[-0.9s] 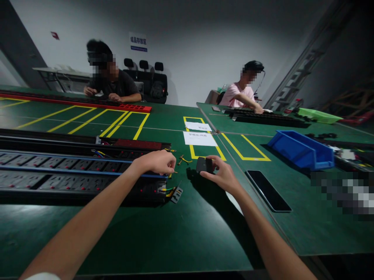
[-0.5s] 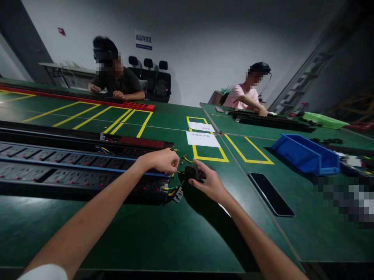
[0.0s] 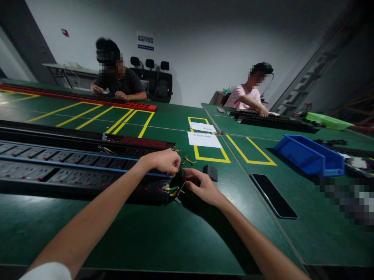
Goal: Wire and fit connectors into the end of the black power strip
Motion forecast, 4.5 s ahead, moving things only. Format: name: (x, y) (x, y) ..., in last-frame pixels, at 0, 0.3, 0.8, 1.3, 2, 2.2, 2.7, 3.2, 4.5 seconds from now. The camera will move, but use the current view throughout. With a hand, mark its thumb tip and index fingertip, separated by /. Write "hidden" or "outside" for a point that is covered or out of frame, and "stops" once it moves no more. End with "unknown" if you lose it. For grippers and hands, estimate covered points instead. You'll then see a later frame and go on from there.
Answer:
left hand: (175, 171)/(176, 173) (174, 168)/(176, 171) (174, 166)/(178, 166) (178, 165)/(168, 168) (159, 188)/(147, 204) (158, 187)/(146, 203) (160, 187)/(150, 201) stops
right hand: (187, 184)/(181, 171) (189, 186)/(181, 170) (187, 192)/(177, 170) (195, 184)/(191, 181) (193, 184)/(189, 182) (193, 183)/(190, 181) (193, 183)/(189, 181) stops

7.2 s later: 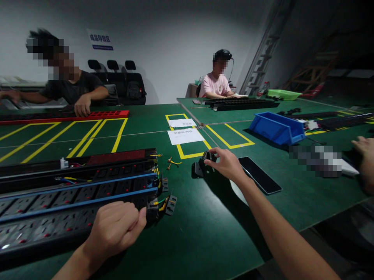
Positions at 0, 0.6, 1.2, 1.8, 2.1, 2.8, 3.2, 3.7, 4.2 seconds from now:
black square plastic end cap: (197, 170) (198, 168) (190, 175) stops
left hand: (144, 209)/(131, 232) (144, 208)/(132, 230) (144, 206)/(132, 229) (165, 163)/(162, 166) (172, 168)/(169, 160) (172, 160)/(170, 158) (142, 160)/(144, 159) (147, 168)/(151, 167) (149, 166)/(153, 167)
right hand: (205, 161)/(208, 153) (195, 173)/(193, 159) (187, 180)/(182, 172) (186, 179)/(181, 163) stops

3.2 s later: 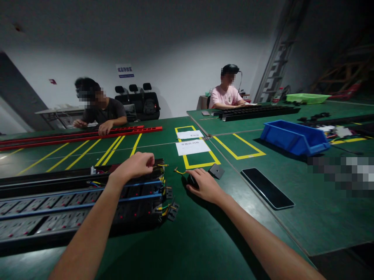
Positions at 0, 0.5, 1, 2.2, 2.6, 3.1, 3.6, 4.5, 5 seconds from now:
left hand: (151, 168)/(153, 168) (155, 176)/(159, 175) (157, 175)/(161, 175) (160, 176)/(167, 177) (166, 175)/(168, 174) (167, 177)/(164, 173) (163, 178)/(166, 175) (166, 177)/(160, 176) (164, 179)/(161, 178)

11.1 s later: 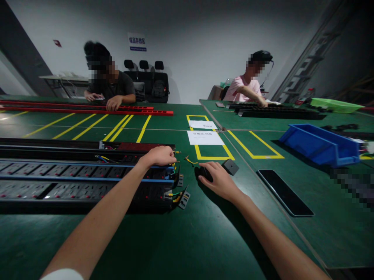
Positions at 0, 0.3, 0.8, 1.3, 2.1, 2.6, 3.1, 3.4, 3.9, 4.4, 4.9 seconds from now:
right hand: (201, 176)/(197, 166) (201, 176)/(197, 166) (201, 176)/(197, 166) (201, 176)/(198, 166) (201, 176)/(198, 166) (210, 167)/(208, 162) (204, 180)/(209, 167) (205, 180)/(212, 169) (205, 182)/(202, 163) (205, 179)/(197, 174) (207, 175)/(203, 171)

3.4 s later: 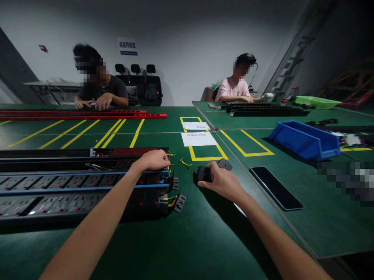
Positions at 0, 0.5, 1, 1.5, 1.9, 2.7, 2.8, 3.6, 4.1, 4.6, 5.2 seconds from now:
black square plastic end cap: (225, 165) (225, 165) (225, 165) (225, 165) (225, 165) (222, 165) (223, 165) (197, 173) (194, 179) (197, 173) (198, 179)
black square plastic end cap: (204, 174) (198, 175) (197, 177) (198, 176) (203, 170) (200, 176) (200, 176) (200, 176) (200, 176) (200, 176) (196, 184)
right hand: (201, 181)/(207, 170) (200, 184)/(196, 165) (200, 181)/(192, 176) (202, 176)/(198, 173) (204, 173)/(203, 165) (220, 170)/(224, 159) (220, 169)/(224, 159) (197, 182)/(199, 180) (201, 185)/(192, 178) (199, 182)/(193, 168) (200, 175)/(199, 173)

